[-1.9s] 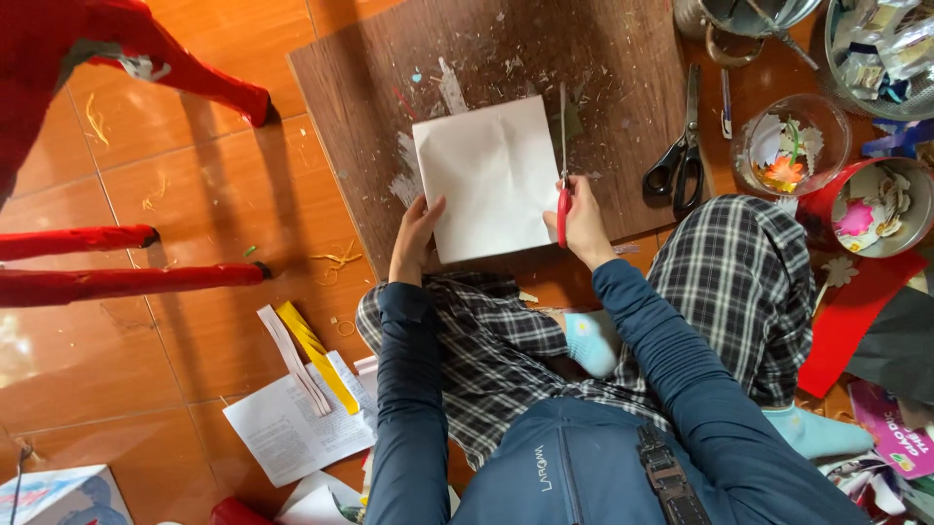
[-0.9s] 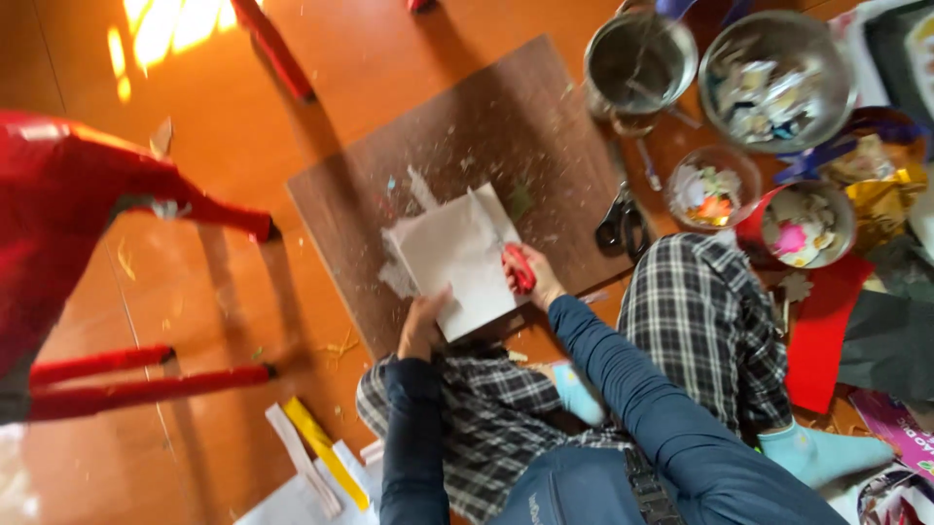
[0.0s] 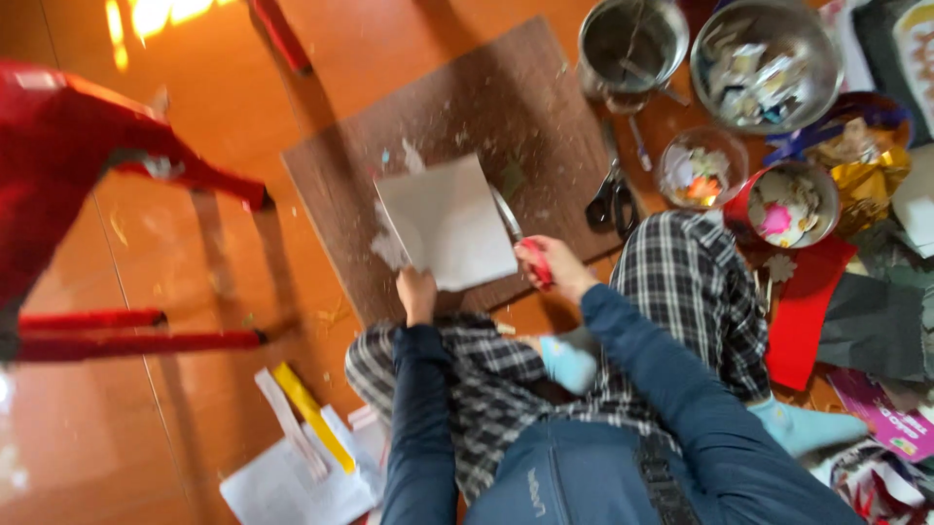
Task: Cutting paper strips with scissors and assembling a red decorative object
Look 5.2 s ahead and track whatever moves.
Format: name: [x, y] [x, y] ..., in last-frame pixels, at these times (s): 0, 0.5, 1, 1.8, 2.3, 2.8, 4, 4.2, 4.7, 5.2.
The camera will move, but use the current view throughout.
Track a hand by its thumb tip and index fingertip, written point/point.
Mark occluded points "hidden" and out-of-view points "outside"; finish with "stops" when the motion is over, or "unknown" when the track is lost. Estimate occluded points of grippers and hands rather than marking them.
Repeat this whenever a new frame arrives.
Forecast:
red-handled scissors: [521, 241] [539, 288] [526, 268] [527, 269] [528, 261] [527, 249] [532, 234] [525, 229] [520, 225] [531, 212]
white paper sheet: [445, 223] [436, 207] [437, 203] [440, 201] [454, 211] [463, 221] [477, 239] [468, 238] [453, 236] outside
white paper strip: hidden hidden hidden hidden hidden hidden [532, 210] [523, 203] [512, 187] [521, 208]
left hand: [429, 271]/[425, 275] [431, 263]/[425, 261] [432, 261]/[427, 259] [431, 261]/[429, 260] [443, 265]/[439, 263] [454, 273]/[448, 273] [468, 286]/[460, 280] [463, 281]/[457, 278] [440, 303]/[435, 301] outside
right hand: [516, 248]/[518, 241] [530, 289]/[530, 294] [516, 274]/[516, 272] [515, 273]/[517, 280] [517, 261]/[519, 271] [512, 246]/[522, 261] [516, 224]/[524, 241] [511, 220]/[519, 235] [500, 243]/[505, 236] [512, 207]/[509, 206]

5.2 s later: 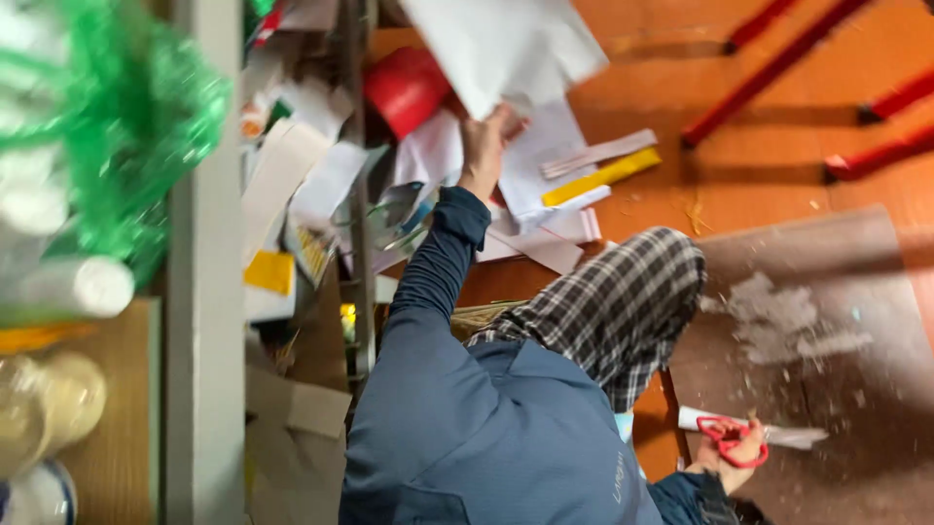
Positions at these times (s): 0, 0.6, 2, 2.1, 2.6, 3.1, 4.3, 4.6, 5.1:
red-handled scissors: [744, 437] [737, 426] [703, 494] [715, 502] [733, 509] [730, 481] [740, 473] [731, 445] [779, 460]
white paper sheet: [504, 41] [312, 125] hidden hidden hidden hidden hidden hidden hidden
white paper strip: [752, 429] [740, 419] [689, 381] [680, 378] [693, 381] [829, 410] [737, 393] [738, 417] [723, 423]
left hand: [510, 116]/[514, 109] [338, 158]/[345, 149] [747, 398]/[757, 376] [755, 404]/[762, 375] [758, 401]/[752, 388] [836, 398]/[829, 382] [784, 405]/[784, 401] [753, 414]/[711, 401] [727, 430]/[711, 432]
right hand: [758, 421]/[755, 417] [750, 410]/[743, 405] [702, 503]/[694, 482] [729, 515]/[703, 495] [747, 523]/[733, 486] [719, 476]/[725, 461] [752, 503]/[706, 449] [751, 485]/[709, 414] [728, 428]/[781, 436]

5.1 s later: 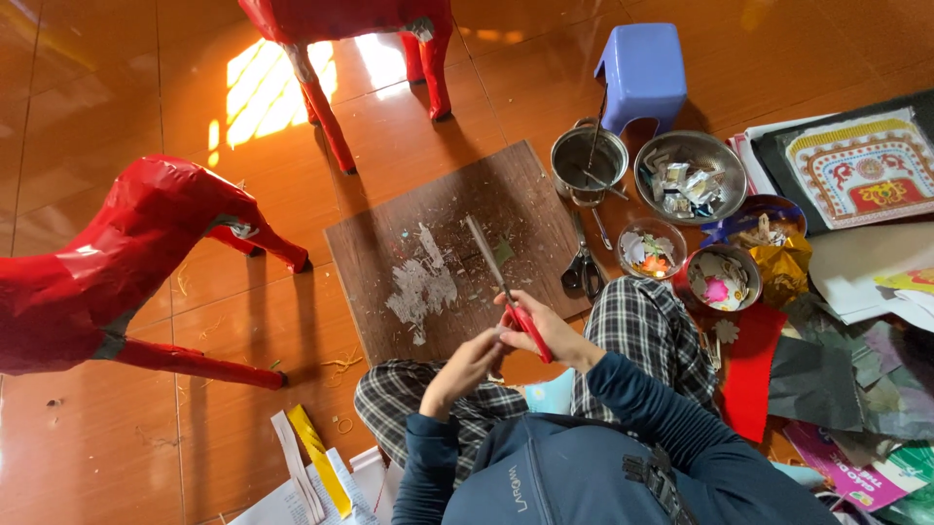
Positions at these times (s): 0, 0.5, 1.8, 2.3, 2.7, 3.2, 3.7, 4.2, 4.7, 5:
red-handled scissors: [512, 300] [526, 289] [493, 352] [494, 358] [501, 365] [494, 357] [505, 343] [499, 336] stops
white paper strip: [496, 344] [444, 290] [415, 289] [437, 314] [440, 324] [451, 334] [462, 320] [484, 326] [472, 314] [473, 329]
left hand: [500, 342]/[507, 350] [455, 305]/[468, 309] [403, 278]/[427, 277] [405, 291]/[426, 286] [390, 289]/[412, 281] [396, 286]/[418, 282] [425, 278]/[428, 281] [453, 285]/[451, 287] [457, 283]/[456, 286] [452, 289]/[451, 293]
right hand: [499, 340]/[494, 300] [519, 304]/[517, 283] [480, 369]/[481, 351] [477, 373]/[480, 356] [478, 379]/[479, 361] [482, 377]/[475, 355] [502, 355]/[491, 337] [483, 351]/[477, 334] [498, 346]/[490, 324] [491, 349]/[482, 335]

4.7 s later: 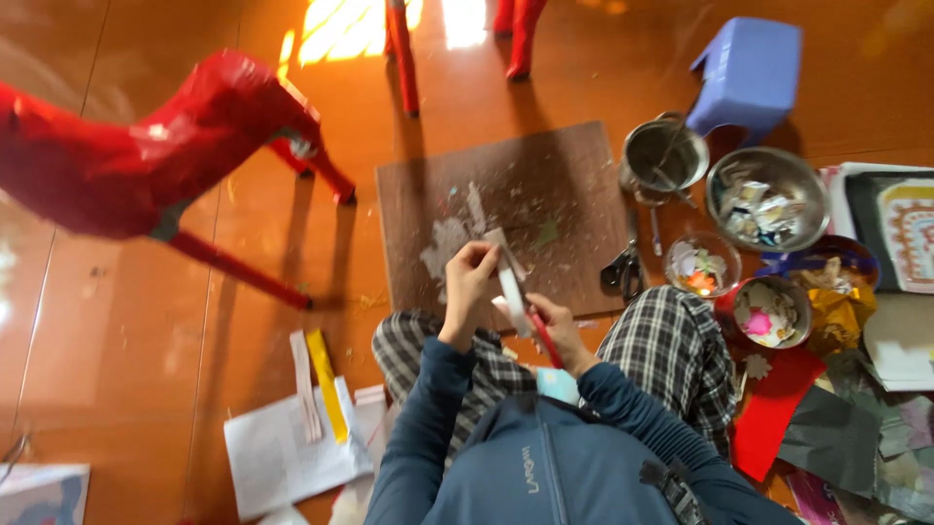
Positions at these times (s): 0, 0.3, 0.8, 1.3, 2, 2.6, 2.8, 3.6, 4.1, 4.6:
red-handled scissors: [531, 314] [526, 311] [527, 306] [546, 287] [525, 299] [514, 321] [511, 319] [514, 319] [515, 322] [521, 328]
white paper strip: [509, 280] [507, 296] [506, 283] [513, 269] [478, 248] [440, 245] [449, 242] [460, 253] [459, 249] [464, 258]
left hand: [501, 246]/[499, 249] [494, 251]/[492, 255] [510, 259]/[508, 265] [514, 286]/[524, 301] [477, 253]/[494, 264] [434, 228]/[449, 228] [436, 229]/[453, 228] [426, 229]/[457, 227] [430, 228]/[456, 228] [437, 224]/[456, 226]
right hand: [525, 317]/[521, 294] [518, 318]/[513, 303] [517, 314]/[514, 296] [527, 291]/[529, 279] [515, 309]/[513, 286] [505, 341]/[500, 315] [499, 339]/[499, 310] [496, 329]/[501, 320] [501, 329]/[506, 326] [503, 330]/[508, 324]

